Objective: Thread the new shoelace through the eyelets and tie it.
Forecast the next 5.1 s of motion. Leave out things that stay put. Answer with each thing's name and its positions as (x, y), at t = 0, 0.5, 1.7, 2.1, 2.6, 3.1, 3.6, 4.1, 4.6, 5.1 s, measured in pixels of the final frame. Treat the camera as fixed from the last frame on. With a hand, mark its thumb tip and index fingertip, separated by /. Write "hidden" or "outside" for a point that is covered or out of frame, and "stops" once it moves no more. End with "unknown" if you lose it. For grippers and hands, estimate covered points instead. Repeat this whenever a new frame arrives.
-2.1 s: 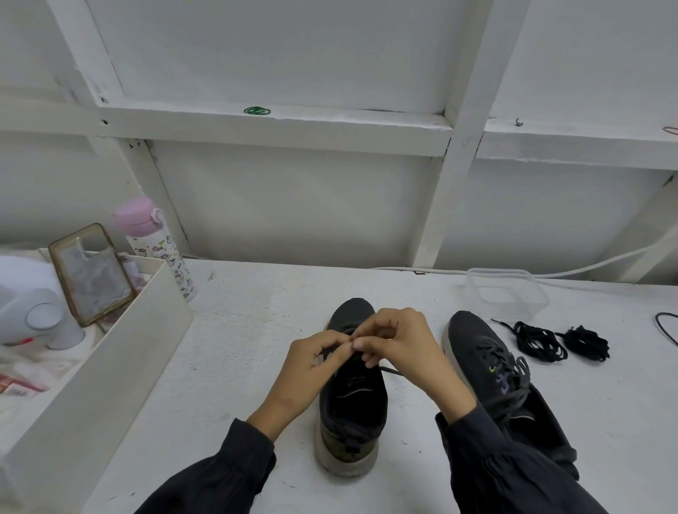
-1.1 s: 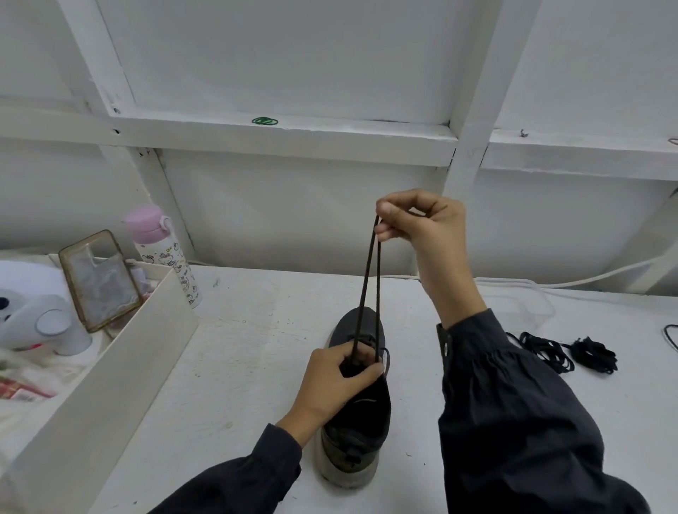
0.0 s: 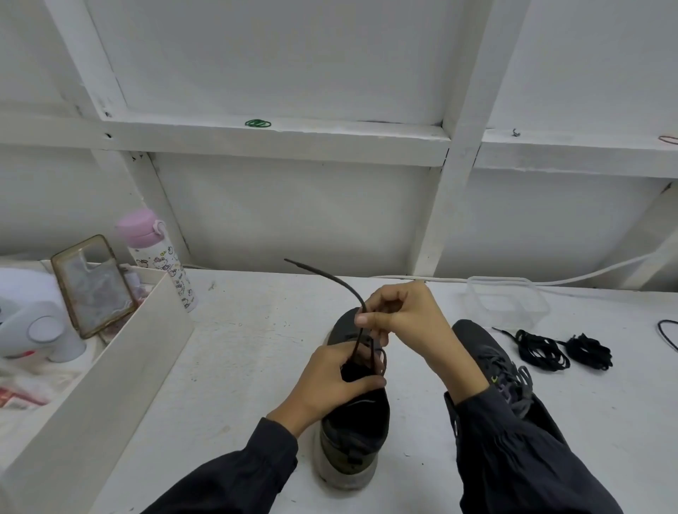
dark grey shoelace: (360, 331) (363, 303) (349, 356) stops
left hand: (384, 377)/(380, 366) (382, 378)/(365, 329) (283, 326)/(275, 316) (330, 347)/(338, 341) (335, 340)/(333, 346) (338, 346)/(334, 349) (326, 345)/(329, 351) (333, 344)/(331, 349) (348, 350)/(341, 353) (327, 349)/(326, 361)
right hand: (356, 320)/(362, 321) (359, 275)/(365, 274) (406, 310)/(403, 312) (367, 340)/(367, 343) (368, 344)/(370, 347) (365, 349)/(369, 351) (368, 346)/(370, 353) (368, 344)/(372, 353) (351, 351)/(360, 355) (371, 348)/(371, 359)

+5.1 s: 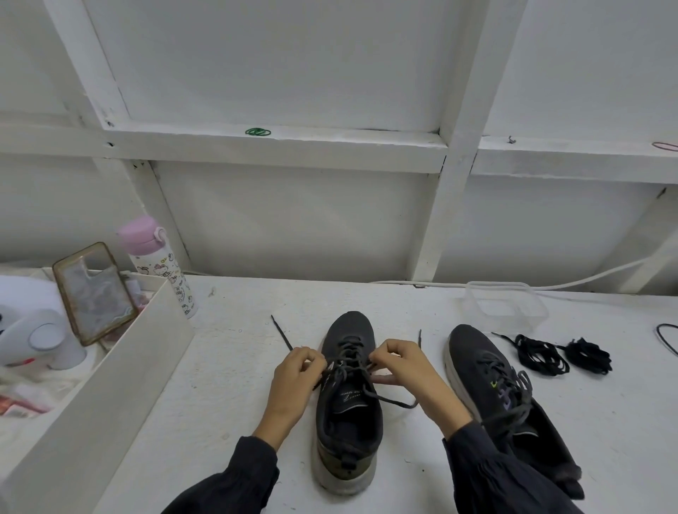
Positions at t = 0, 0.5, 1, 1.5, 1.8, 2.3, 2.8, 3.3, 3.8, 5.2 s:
dark grey shoelace: (349, 367) (349, 367) (350, 369) (350, 371) (350, 369) (351, 369) (349, 371) (348, 370) (350, 354) (356, 275)
left hand: (327, 355)/(325, 367) (328, 355)/(327, 365) (349, 380)/(337, 372) (328, 365)/(328, 379) (345, 362)/(340, 370) (343, 357)/(336, 374) (331, 362)/(332, 377) (336, 416)/(325, 382) (347, 335)/(318, 301) (351, 294)/(360, 293)
right hand: (370, 354)/(371, 364) (366, 354)/(371, 364) (359, 365)/(366, 375) (381, 368)/(378, 378) (356, 362)/(366, 371) (360, 358)/(367, 370) (379, 364)/(379, 375) (369, 404)/(392, 381) (346, 336)/(351, 338) (357, 242)/(361, 240)

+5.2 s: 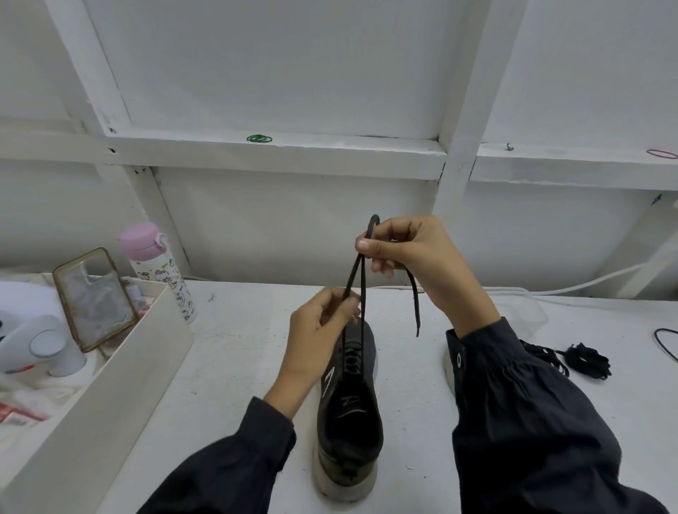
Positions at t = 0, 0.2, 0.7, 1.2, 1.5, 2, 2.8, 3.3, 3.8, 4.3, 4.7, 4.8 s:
dark grey shoelace: (358, 281) (363, 287) (354, 284) (354, 285) (356, 287) (362, 297) (349, 328) (350, 368) (352, 367) (351, 374) stops
left hand: (353, 300)/(361, 299) (339, 266)/(354, 265) (361, 251)/(369, 268) (354, 257)/(364, 279) (347, 278)/(357, 276) (369, 287)/(365, 254) (239, 290)/(254, 293) (280, 340)/(285, 372) (339, 364)/(342, 364) (326, 386)/(329, 383) (330, 379)/(329, 385) (326, 380)/(325, 387)
right hand: (358, 249)/(363, 246) (378, 237)/(380, 231) (369, 232)/(384, 216) (357, 266)/(357, 259) (363, 269)/(363, 264) (368, 277)/(366, 280) (422, 322)/(415, 322) (405, 369)/(399, 358) (359, 383)/(364, 374) (381, 394)/(382, 382) (369, 379)/(377, 383) (373, 378)/(379, 383)

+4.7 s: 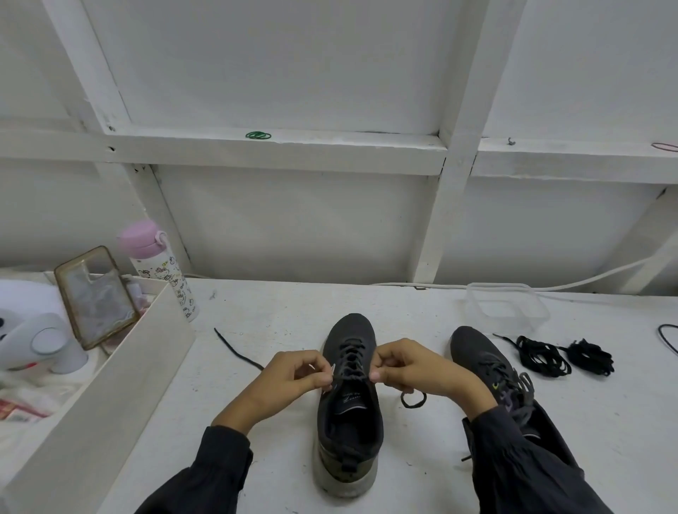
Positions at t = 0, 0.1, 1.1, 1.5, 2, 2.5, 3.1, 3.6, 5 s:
dark grey shoelace: (351, 373) (351, 373) (355, 348) (352, 343) (352, 342) (354, 353) (356, 352) (355, 350) (358, 361)
left hand: (330, 376)/(329, 381) (327, 377)/(325, 383) (331, 314)/(348, 325) (335, 302)/(351, 313) (344, 328)/(357, 311) (350, 341)/(349, 327) (352, 343)/(360, 333) (341, 337)/(348, 324) (366, 365)/(364, 336)
right hand: (369, 375)/(377, 380) (373, 375)/(379, 380) (382, 302)/(375, 323) (376, 312)/(354, 327) (368, 327)/(346, 325) (361, 354)/(359, 355) (364, 357)/(357, 359) (370, 355)/(363, 347) (362, 349)/(354, 358)

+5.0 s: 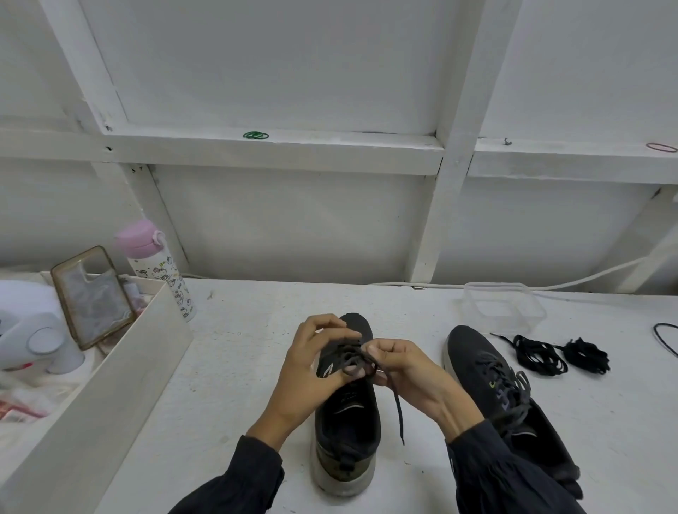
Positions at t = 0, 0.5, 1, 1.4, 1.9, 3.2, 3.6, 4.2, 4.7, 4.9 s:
dark grey sneaker: (346, 406) (346, 406) (346, 406) (346, 406) (348, 407) (357, 410) (363, 409) (368, 399) (362, 343) (361, 340)
dark grey sneaker: (505, 401) (505, 401) (505, 401) (505, 401) (505, 401) (448, 410) (441, 409) (435, 390) (417, 334) (415, 333)
dark grey shoelace: (355, 360) (348, 363) (347, 373) (363, 319) stops
left hand: (363, 364)/(361, 336) (324, 358)/(329, 354) (277, 370)/(280, 365) (290, 353)/(296, 341) (338, 365)/(322, 342) (349, 368)/(331, 345) (353, 367)/(341, 348) (392, 449)/(362, 377) (385, 395)/(356, 326) (384, 391)/(356, 321)
right hand: (359, 348)/(351, 357) (370, 360)/(365, 355) (406, 380)/(401, 381) (390, 349)/(386, 341) (351, 353)/(364, 332) (440, 380)/(440, 356) (444, 372)/(447, 343) (403, 464)/(442, 386) (399, 382)/(426, 325) (396, 378)/(425, 322)

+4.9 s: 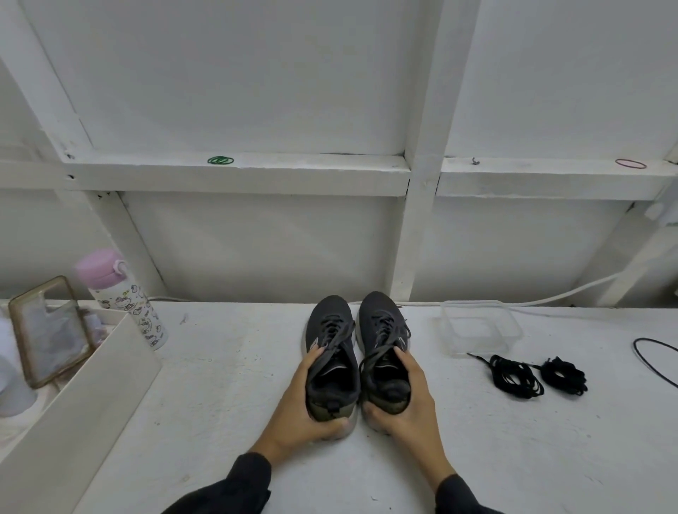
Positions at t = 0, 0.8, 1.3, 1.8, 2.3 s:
clear plastic container: (480, 326) (489, 328) (461, 319) stops
left hand: (351, 422)/(325, 347) (491, 342)/(452, 321) (463, 320)/(426, 308) (464, 335)/(446, 309) (528, 390)/(512, 368)
right hand: (364, 408)/(394, 348) (516, 304)/(522, 296) (482, 302)/(483, 298) (504, 310)/(505, 291) (532, 379)/(523, 362)

